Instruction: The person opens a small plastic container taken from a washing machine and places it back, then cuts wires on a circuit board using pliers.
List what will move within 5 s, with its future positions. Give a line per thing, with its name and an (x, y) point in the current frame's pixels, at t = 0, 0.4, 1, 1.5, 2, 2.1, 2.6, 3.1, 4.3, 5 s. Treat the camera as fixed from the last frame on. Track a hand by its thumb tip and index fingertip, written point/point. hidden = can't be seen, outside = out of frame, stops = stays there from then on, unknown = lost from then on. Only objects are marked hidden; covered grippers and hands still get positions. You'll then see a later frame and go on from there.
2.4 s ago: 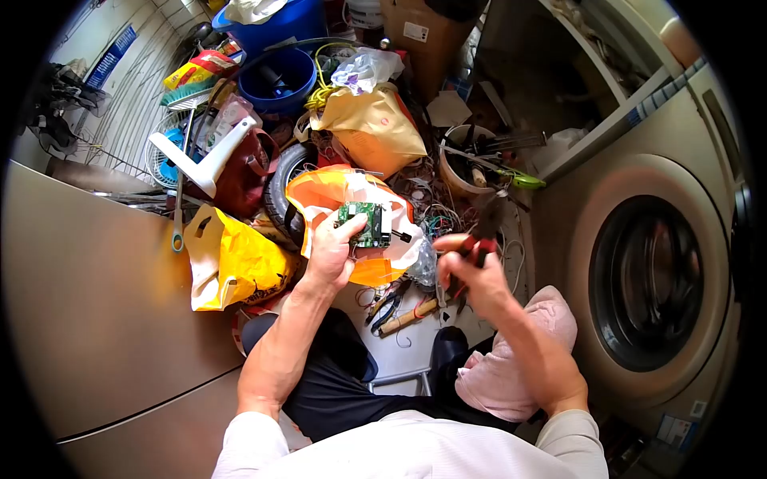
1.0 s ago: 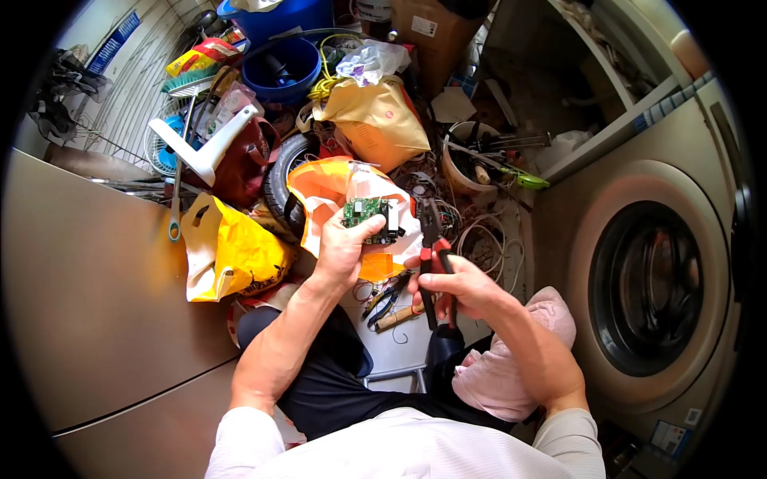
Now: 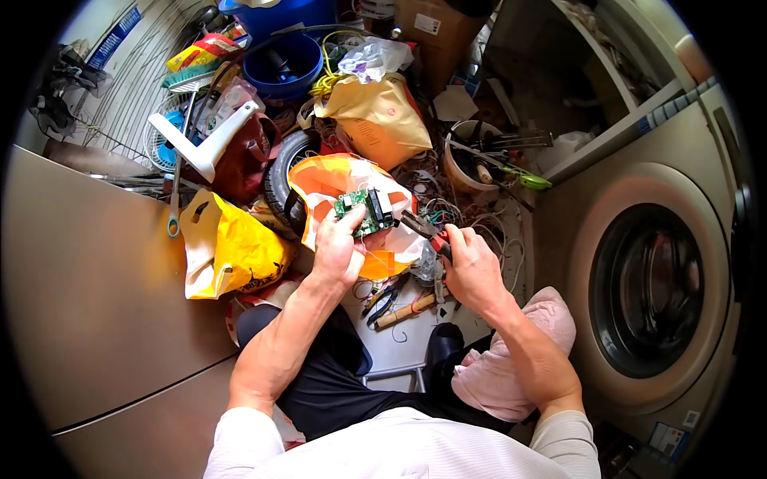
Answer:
green circuit board: (364, 211) (368, 210) (368, 216) (366, 209) (356, 210) (355, 211) (352, 212) (351, 212) (339, 203) (346, 204)
pliers with black and red handles: (436, 238) (431, 237) (437, 233) (428, 244) (428, 242) (422, 245) (411, 256) (415, 253) (408, 235) (424, 217)
left hand: (359, 206)/(366, 192) (369, 207)/(370, 193) (359, 208)/(368, 197) (351, 199)/(367, 196) (355, 207)/(346, 187) (356, 209)/(345, 187) (344, 207)/(349, 194) (343, 205)/(344, 192) (332, 199)/(331, 186) (343, 202)/(335, 186)
right hand: (448, 260)/(450, 226) (452, 253)/(452, 239) (439, 253)/(447, 246) (422, 274)/(412, 261) (422, 264)/(410, 257) (420, 266)/(407, 259) (413, 276)/(415, 287) (415, 277)/(403, 274) (412, 274)/(404, 248) (454, 237)/(450, 204)

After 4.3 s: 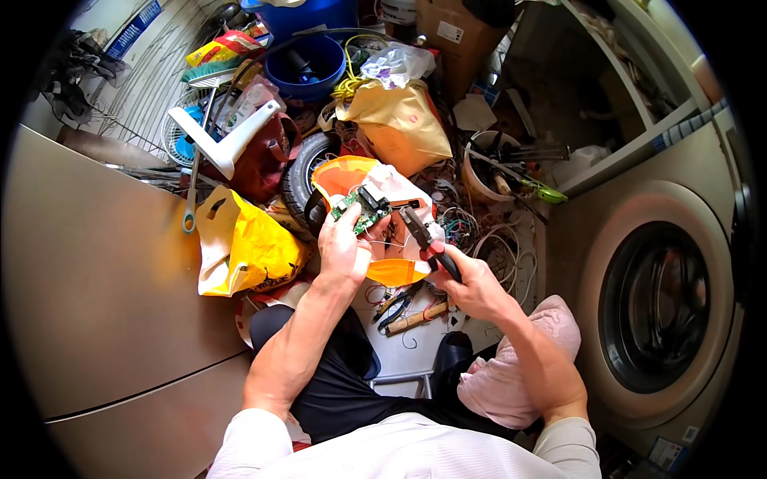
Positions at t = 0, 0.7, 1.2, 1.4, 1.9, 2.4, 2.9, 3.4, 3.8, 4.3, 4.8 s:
green circuit board: (362, 208) (369, 209) (372, 213) (372, 212) (373, 210) (372, 212) (370, 210) (374, 211) (379, 213) (379, 204) (343, 193)
pliers with black and red handles: (429, 243) (445, 226) (443, 228) (441, 226) (436, 231) (432, 237) (435, 233) (430, 253) (428, 261) (414, 275) (406, 271)
left hand: (355, 203)/(354, 190) (367, 207)/(359, 191) (377, 215)/(364, 192) (378, 215)/(367, 193) (375, 209)/(366, 189) (372, 208)/(367, 191) (362, 204)/(366, 190) (362, 205)/(368, 190) (369, 206)/(377, 189) (359, 195)/(382, 182) (333, 188)/(341, 177)
right hand: (431, 282)/(424, 256) (473, 247)/(472, 214) (468, 251)/(467, 221) (467, 248)/(466, 220) (453, 251)/(456, 234) (452, 258)/(452, 244) (437, 260)/(437, 251) (430, 276)/(420, 282) (435, 285)/(417, 297) (420, 298)/(406, 308) (412, 298)/(391, 295)

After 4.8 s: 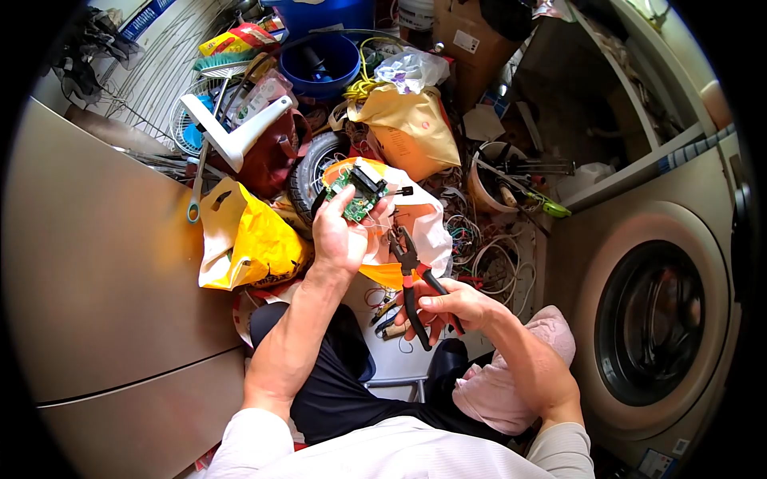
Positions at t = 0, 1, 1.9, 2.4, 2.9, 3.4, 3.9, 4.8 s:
green circuit board: (356, 194) (374, 203) (381, 208) (382, 211) (383, 205) (396, 206) (404, 206) (414, 229)
pliers with black and red handles: (415, 275) (416, 268) (438, 257) (435, 260) (435, 260) (444, 267) (448, 266) (444, 271)
left hand: (347, 188)/(355, 178) (390, 216)/(394, 187) (381, 204)/(382, 185) (378, 207)/(376, 193) (383, 203)/(385, 182) (394, 210)/(399, 194) (401, 212)/(409, 193) (411, 238)/(418, 220)
right hand: (421, 302)/(398, 299) (433, 282)/(398, 288) (443, 286)/(426, 269) (448, 284)/(420, 282) (446, 283)/(418, 281) (459, 286)/(426, 285) (452, 284)/(433, 275) (444, 292)/(429, 276)

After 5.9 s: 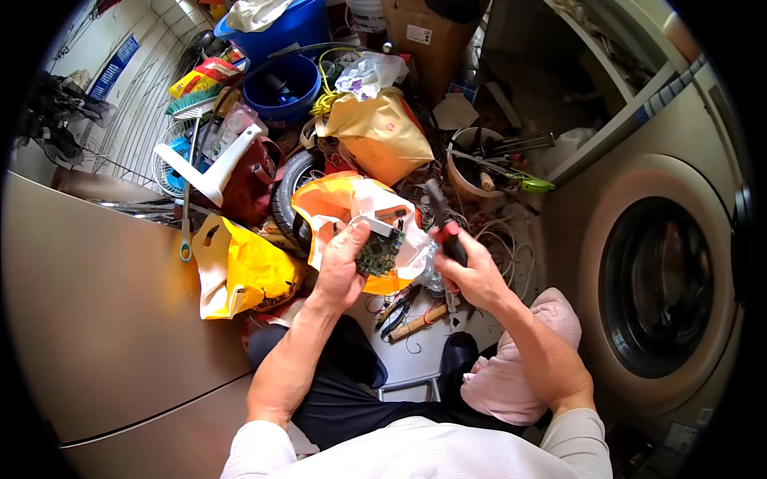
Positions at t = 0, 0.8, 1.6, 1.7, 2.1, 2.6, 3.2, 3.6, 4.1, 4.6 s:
green circuit board: (379, 248) (372, 242) (369, 246) (368, 246) (366, 241) (370, 241) (366, 236) (372, 234) (379, 231) (383, 230)
pliers with black and red handles: (447, 226) (432, 237) (429, 240) (428, 239) (425, 243) (419, 258) (407, 271) (411, 271) (419, 271) (422, 258)
left hand: (361, 221)/(382, 212) (357, 218)/(366, 208) (357, 227)/(363, 217) (356, 226)/(361, 217) (350, 224)/(367, 217) (361, 239)/(369, 223) (365, 237)/(364, 218) (374, 236)/(376, 220) (379, 237)/(383, 219) (381, 232)/(384, 220)
right hand: (437, 259)/(432, 241) (432, 256)/(441, 247) (431, 263)/(423, 258) (428, 263)/(420, 257) (423, 264)/(416, 256) (419, 279)/(412, 279) (410, 293)/(404, 299) (413, 293)/(405, 302) (424, 293)/(419, 303) (433, 285)/(435, 271)

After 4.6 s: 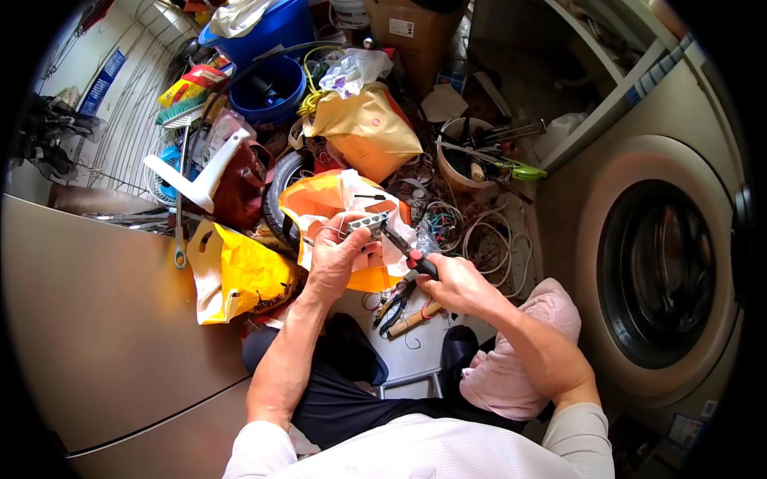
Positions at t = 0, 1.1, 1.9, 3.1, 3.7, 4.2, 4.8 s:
pliers with black and red handles: (410, 254) (415, 253) (420, 247) (424, 243) (422, 237) (439, 225) (471, 238)
left hand: (364, 229)/(367, 217) (365, 250)/(366, 232) (349, 215)/(370, 210) (370, 229)/(377, 227) (376, 229)/(378, 219) (369, 206)/(372, 202) (357, 210)/(365, 201)
right hand: (422, 280)/(424, 266) (428, 274)/(430, 263) (432, 266)/(437, 258) (443, 262)/(450, 249) (450, 256)/(450, 242) (436, 246)/(440, 229) (470, 263)/(475, 265)

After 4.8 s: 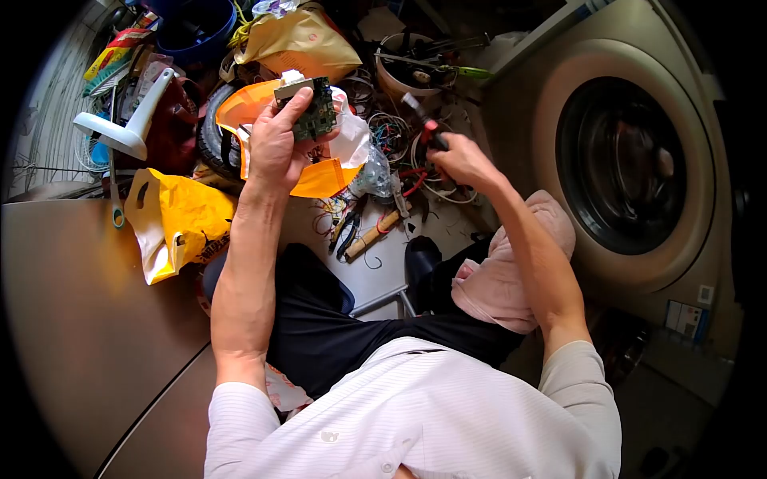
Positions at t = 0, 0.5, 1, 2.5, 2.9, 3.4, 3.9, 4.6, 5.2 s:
green circuit board: (308, 109) (304, 117) (325, 117) (314, 127) (314, 133) (318, 137) (308, 129) (307, 121) (311, 118)
pliers with black and red handles: (428, 125) (390, 227) (397, 223) stops
red-handled long-nose cutters: (413, 180) (413, 180) (413, 180) (439, 211) (455, 171) (436, 156) (384, 138) (373, 120) (375, 128)
left hand: (306, 91)/(314, 85) (298, 101)/(310, 98) (324, 105)/(332, 100) (317, 111)/(324, 103) (320, 116)/(326, 106) (316, 118)/(327, 109) (301, 121)/(310, 108) (318, 122)/(318, 113) (326, 122)/(312, 103)
right hand: (429, 152)/(434, 156) (403, 235)/(404, 234) (416, 177)/(421, 182) (449, 211)/(452, 210) (464, 177)/(467, 180) (424, 148)/(403, 176) (391, 151)/(394, 145) (400, 129)/(402, 122) (392, 135)/(393, 128)

